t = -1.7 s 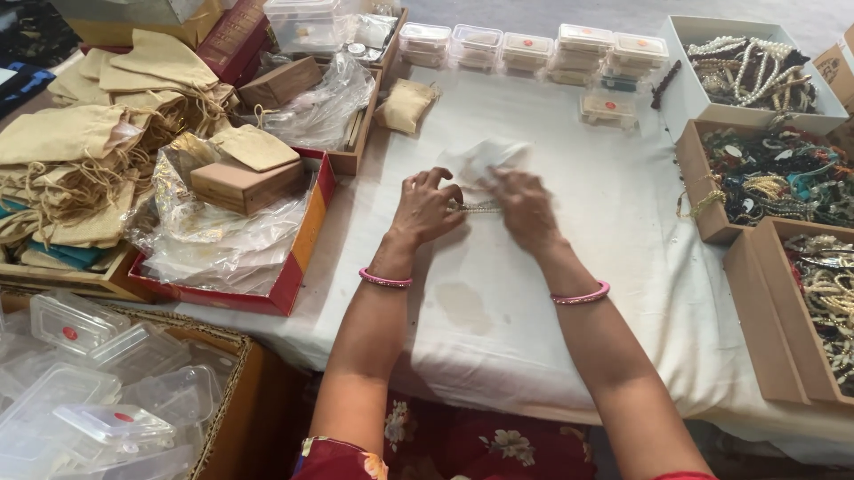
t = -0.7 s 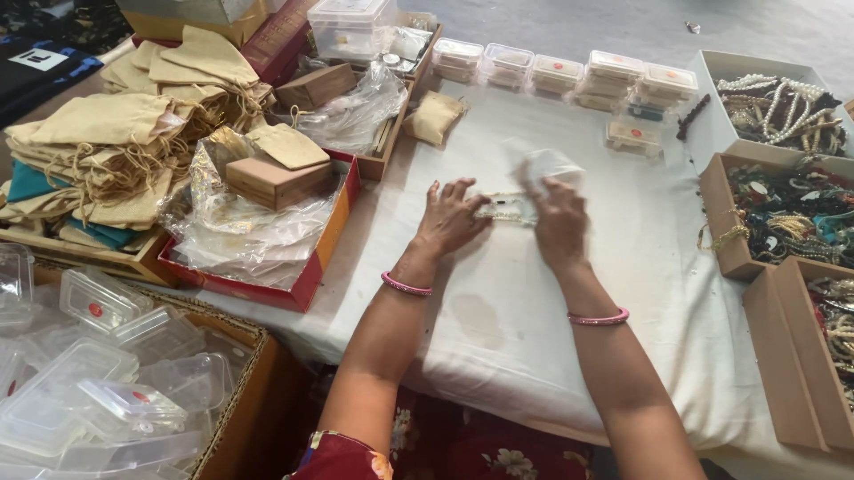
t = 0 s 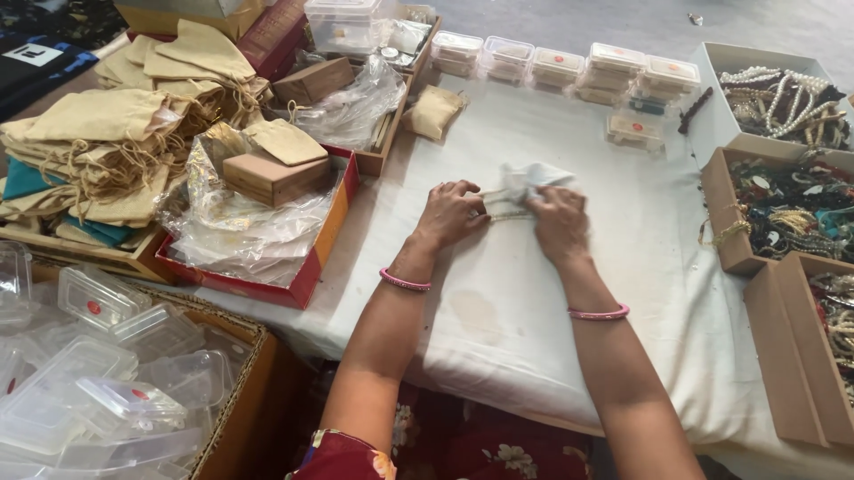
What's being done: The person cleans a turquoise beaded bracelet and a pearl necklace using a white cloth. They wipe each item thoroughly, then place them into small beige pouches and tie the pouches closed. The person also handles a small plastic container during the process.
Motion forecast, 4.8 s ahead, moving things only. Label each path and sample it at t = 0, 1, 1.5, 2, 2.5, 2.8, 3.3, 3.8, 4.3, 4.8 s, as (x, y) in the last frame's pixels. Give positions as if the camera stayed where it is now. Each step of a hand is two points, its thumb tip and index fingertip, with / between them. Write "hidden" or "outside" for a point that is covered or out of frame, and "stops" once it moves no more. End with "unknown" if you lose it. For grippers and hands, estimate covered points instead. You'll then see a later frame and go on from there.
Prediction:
white cloth: (536, 181) (598, 198) (598, 198) (598, 198) (599, 189) (476, 188) (574, 170) (545, 183) (507, 185) (623, 200)
pearl and pale turquoise bead strands: (504, 205) (485, 210) (494, 216) (490, 186) (496, 207) (521, 204) (517, 220) (499, 209) (478, 207) (495, 206)
left hand: (489, 221)/(484, 211) (472, 187)/(473, 180) (492, 190)/(501, 187) (430, 157)/(433, 144) (446, 198)/(445, 182) (453, 196)/(443, 199) (480, 217)/(480, 213) (451, 205)/(448, 201) (459, 200)/(459, 189) (481, 194)/(481, 193)
right hand: (540, 204)/(522, 201) (508, 203)/(506, 198) (503, 209)/(502, 189) (539, 199)/(550, 178) (579, 206)/(589, 191) (456, 246)/(461, 201) (570, 185)/(571, 184) (545, 200)/(550, 200) (492, 207)/(497, 186) (497, 208)/(503, 177)

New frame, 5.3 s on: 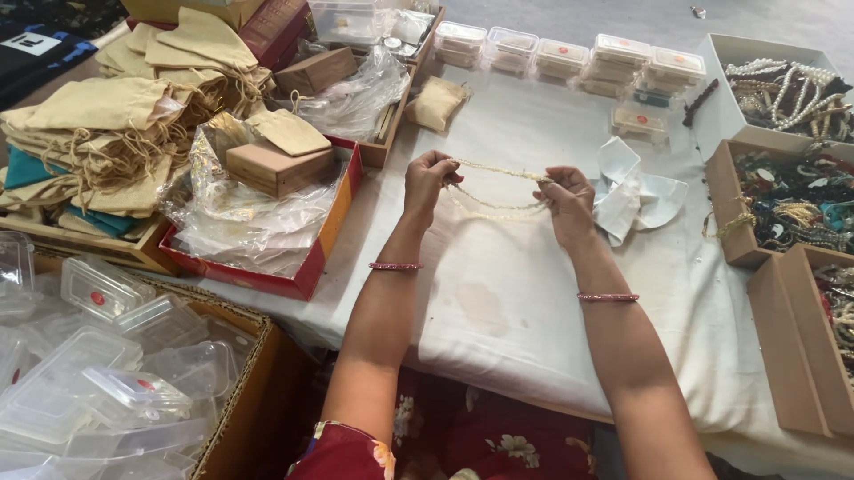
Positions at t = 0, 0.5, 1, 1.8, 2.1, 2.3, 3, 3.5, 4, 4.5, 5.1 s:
white cloth: (634, 193) (634, 193) (492, 173) (504, 183) (553, 171) (579, 145) (553, 139) (583, 170) (536, 172) (649, 207) (649, 207)
pearl and pale turquoise bead strands: (499, 189) (509, 198) (541, 200) (509, 200) (498, 200) (511, 200) (508, 199) (512, 199) (492, 204) (511, 202) (495, 198)
left hand: (452, 162)/(455, 164) (456, 192)/(455, 186) (463, 184)/(449, 185) (460, 197)/(455, 191) (462, 196)/(459, 191) (467, 198)/(461, 191) (465, 197)/(451, 194) (468, 198)/(453, 195) (472, 205)/(458, 199) (490, 191)/(481, 194) (484, 164)/(500, 167)
right hand: (543, 183)/(549, 170) (583, 192)/(615, 161) (466, 222)/(473, 182) (478, 219)/(482, 191) (538, 190)/(551, 191) (563, 171)/(576, 157) (562, 181)/(552, 167) (562, 189)/(575, 186) (537, 193)/(538, 197) (510, 198)/(525, 160) (505, 203)/(508, 201)

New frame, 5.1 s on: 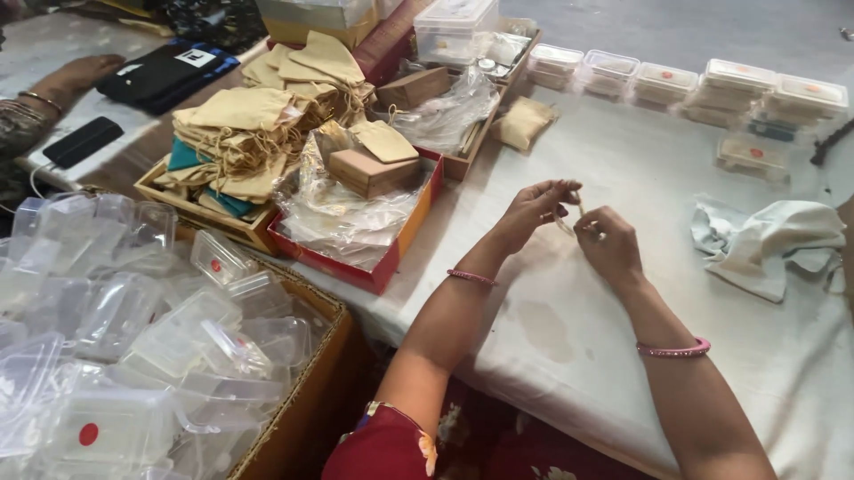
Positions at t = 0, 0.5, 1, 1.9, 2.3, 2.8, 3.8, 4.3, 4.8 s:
pearl and pale turquoise bead strands: (570, 219) (571, 231) (559, 197) (574, 205) (567, 206) (567, 215) hidden hidden (555, 229)
left hand: (562, 183)/(579, 187) (579, 230)/(562, 237) (552, 211)/(557, 178) (574, 217)/(581, 194) (572, 222)/(567, 210) (567, 219)/(570, 216) (567, 217)/(565, 211) (570, 226)/(561, 210) (345, 123)/(342, 128)
right hand: (581, 225)/(584, 223) (585, 219)/(594, 217) (561, 227)/(568, 219) (576, 221)/(583, 215) (571, 228)/(572, 219) (569, 224)/(576, 216) (589, 207)/(557, 204) (574, 215)/(562, 207) (562, 211)/(552, 205)

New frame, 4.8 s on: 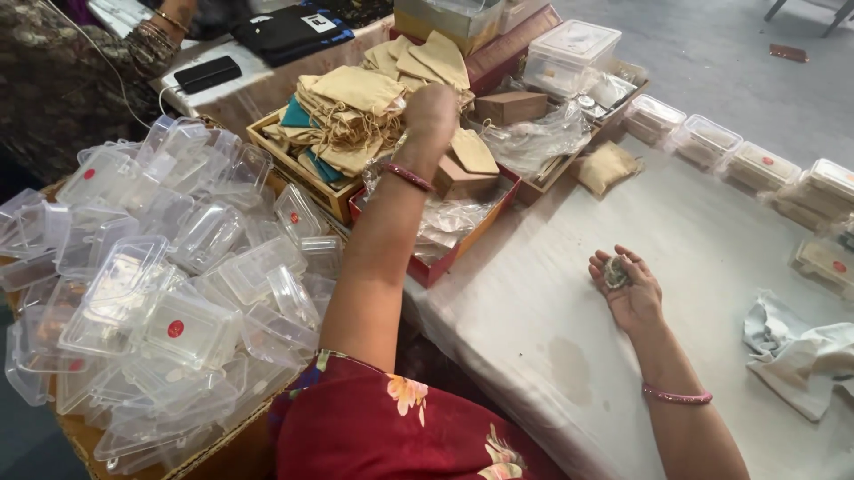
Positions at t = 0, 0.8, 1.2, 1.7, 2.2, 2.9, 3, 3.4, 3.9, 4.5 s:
pearl and pale turquoise bead strands: (614, 272) (608, 274) (610, 268) (606, 274) (610, 273) (610, 272) (610, 270) (616, 270) (618, 279) (635, 293)
small clear plastic bag: hidden hidden hidden hidden hidden hidden (490, 160) (602, 161) (618, 263) (628, 271)
left hand: (442, 112)/(437, 116) (457, 141)/(449, 134) (462, 194)/(458, 188) (492, 220)/(478, 199) (439, 177)/(464, 164) (472, 179)/(469, 175) (495, 172)/(484, 166) (595, 186)/(616, 157) (614, 257)/(624, 251) (639, 268)/(634, 258)
right hand: (628, 257)/(619, 248) (620, 258)/(610, 248) (620, 253)/(610, 244) (616, 258)/(606, 249) (617, 259)/(609, 248) (619, 256)/(610, 245) (620, 254)/(612, 243) (625, 252)/(616, 241) (639, 253)/(622, 246) (647, 268)/(633, 266)

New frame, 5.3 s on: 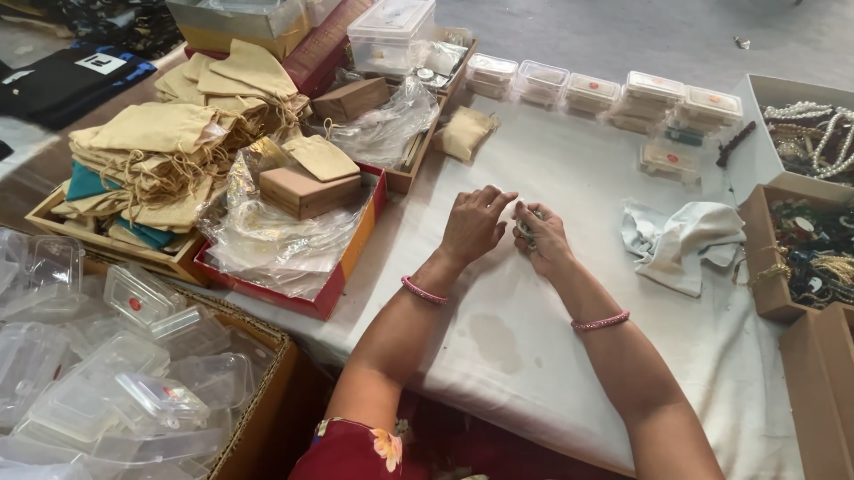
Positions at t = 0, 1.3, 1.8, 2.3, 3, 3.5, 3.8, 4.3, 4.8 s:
pearl and pale turquoise bead strands: (526, 232) (540, 230) (526, 223) (509, 229) (506, 217) (504, 222) (508, 232) (513, 249) (520, 242)
small clear plastic bag: (511, 213) (504, 224) (508, 228) (504, 229) (505, 219) (506, 219) (509, 217) (515, 236) (522, 238)
left hand: (504, 226)/(514, 194) (506, 228)/(504, 202) (524, 245)/(511, 214) (520, 241)/(508, 217) (525, 231)/(505, 205) (521, 231)/(510, 205) (523, 228)/(492, 196) (513, 226)/(508, 209) (392, 78)/(387, 59)
right hand: (521, 202)/(522, 211) (531, 216)/(540, 202) (518, 229)/(533, 212) (516, 230)/(514, 218) (519, 237)/(529, 208) (527, 212)/(525, 204) (505, 230)/(519, 201) (525, 230)/(529, 206) (535, 223)/(536, 213)

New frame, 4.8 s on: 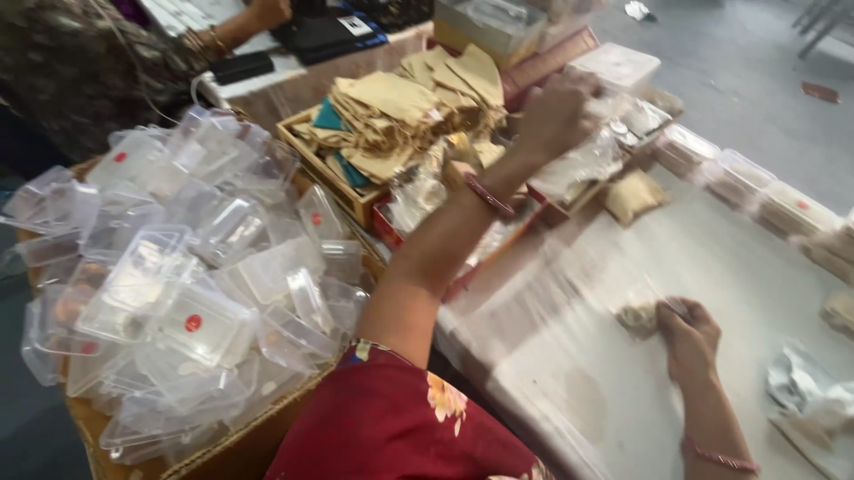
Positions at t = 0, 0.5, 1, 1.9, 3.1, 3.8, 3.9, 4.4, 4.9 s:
pearl and pale turquoise bead strands: (636, 317) (646, 319) (647, 326) (669, 316) hidden (662, 321) hidden hidden hidden
small clear plastic bag: (640, 315) (648, 318) (647, 323) (671, 313) (641, 325) (664, 320) (659, 320) (633, 320) hidden
small beige drawstring pouch: (478, 75) (478, 75) (492, 73) (592, 248) (618, 264) (635, 257) (661, 267) (649, 277) (643, 274)
left hand: (594, 114)/(598, 96) (467, 84)/(464, 64) (495, 96)/(494, 91) (622, 288)/(611, 275) (635, 288)/(628, 285) (646, 294)/(633, 287) (654, 295)/(649, 286) (617, 302)/(625, 277) (624, 302)/(630, 276)
right hand: (664, 307)/(669, 298) (675, 309)/(680, 302) (673, 311)/(677, 305) (683, 307)/(696, 307) (626, 319)/(637, 316) (651, 316)/(666, 308) (662, 315)/(670, 305) (643, 325)/(644, 305) (645, 294)/(653, 285)

